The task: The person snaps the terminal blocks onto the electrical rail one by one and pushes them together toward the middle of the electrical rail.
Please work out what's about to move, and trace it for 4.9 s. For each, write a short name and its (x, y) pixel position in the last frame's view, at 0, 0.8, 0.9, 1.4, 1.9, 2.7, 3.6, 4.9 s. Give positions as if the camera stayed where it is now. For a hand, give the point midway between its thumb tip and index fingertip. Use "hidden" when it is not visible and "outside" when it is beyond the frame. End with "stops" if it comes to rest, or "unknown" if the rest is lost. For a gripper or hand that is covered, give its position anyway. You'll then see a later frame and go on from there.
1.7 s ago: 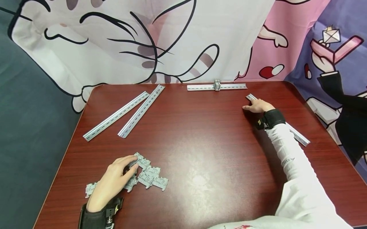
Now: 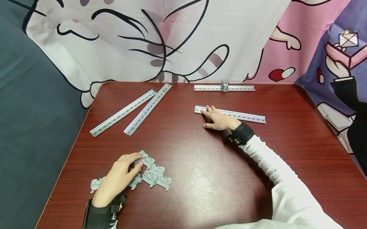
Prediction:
slotted silver DIN rail: (230, 114) (219, 119) (219, 121) (217, 124) stops
grey terminal block: (165, 182) (165, 182) (165, 182) (165, 182) (168, 178) (176, 141) (193, 129) (190, 130)
left hand: (138, 160) (145, 161) (153, 165) (167, 179) (166, 177) (171, 142) (182, 136) (183, 151)
right hand: (198, 118) (190, 132) (189, 133) (190, 138) (194, 137) (190, 137) (190, 129) (188, 134)

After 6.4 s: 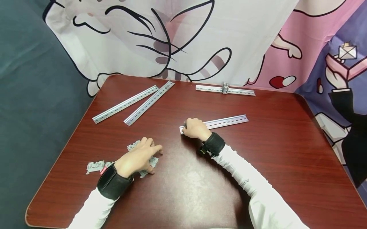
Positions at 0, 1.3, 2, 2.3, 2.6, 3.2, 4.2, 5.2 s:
grey terminal block: (153, 162) (164, 139) (180, 129) (185, 124) (191, 121) (195, 124) (193, 126) (192, 125)
left hand: (152, 163) (160, 140) (177, 128) (176, 123) (173, 128) (176, 135) (181, 138) (181, 137)
right hand: (182, 130) (184, 128) (175, 124) (181, 121) (191, 121) (194, 124) (190, 130) (189, 129)

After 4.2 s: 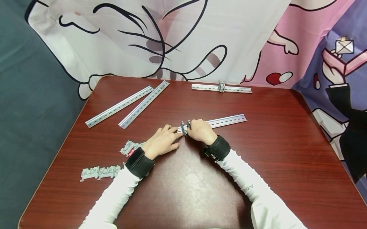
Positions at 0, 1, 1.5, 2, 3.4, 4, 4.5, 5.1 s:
grey terminal block: (137, 146) (137, 146) (137, 146) (140, 147) (162, 134) (176, 132) (188, 118) (203, 120)
left hand: (177, 140) (177, 139) (176, 140) (144, 138) (159, 132) (173, 129) (172, 125) (176, 136)
right hand: (187, 131) (185, 130) (185, 130) (185, 130) (186, 122) (170, 128) (187, 118) (203, 119)

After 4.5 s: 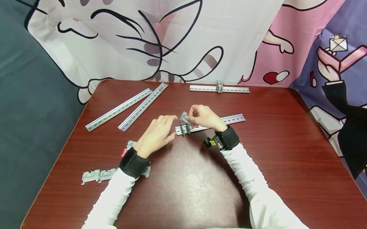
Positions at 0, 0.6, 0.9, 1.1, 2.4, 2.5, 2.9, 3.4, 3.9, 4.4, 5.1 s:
grey terminal block: (186, 119) (201, 121) (197, 123) (199, 123) (204, 124) (204, 124) (205, 125) (214, 121) stops
left hand: (171, 126) (175, 137) (175, 138) stops
right hand: (185, 119) (201, 119) (196, 122) (197, 123) (201, 125) (202, 125) (202, 125) (209, 122) (210, 121) (188, 127) (190, 129)

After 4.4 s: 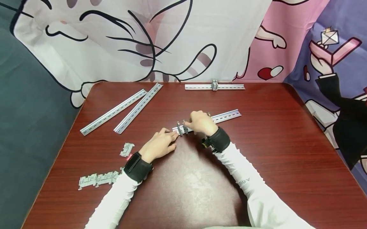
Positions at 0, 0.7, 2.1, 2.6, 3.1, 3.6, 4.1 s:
grey terminal block: (179, 129) (179, 129) (179, 129) (179, 129) (179, 127) (186, 125) (192, 123)
grey terminal block: (185, 127) (189, 125) (206, 119) (207, 119) (208, 119) (208, 119) hidden
right hand: (184, 127) (186, 129) (205, 119) (205, 116) (176, 131) (184, 127) (190, 125)

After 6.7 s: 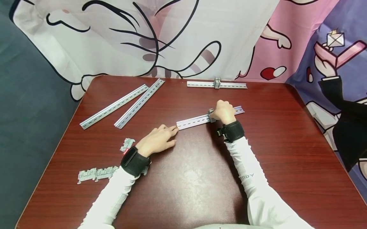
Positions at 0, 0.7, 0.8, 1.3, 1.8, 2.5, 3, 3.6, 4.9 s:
slotted silver DIN rail: (211, 118) (218, 101) (218, 99) (219, 94) stops
slotted silver DIN rail: (139, 104) (139, 104) (139, 104) (139, 104) (139, 104) (141, 102) (143, 107) (155, 116) (200, 125)
grey terminal block: (210, 116) (217, 99) (217, 97) (218, 93) stops
grey terminal block: (212, 115) (219, 99) (219, 97) (220, 93) stops
grey terminal block: (214, 114) (221, 99) (221, 97) hidden hidden (222, 92) stops
left hand: (173, 135) (168, 139) (165, 138) (152, 135) (129, 125) (145, 106) (146, 114) (152, 126) (201, 136)
right hand: (209, 114) (217, 97) (217, 96) (219, 90) (217, 90) (229, 102) (226, 111) (223, 115) (219, 127)

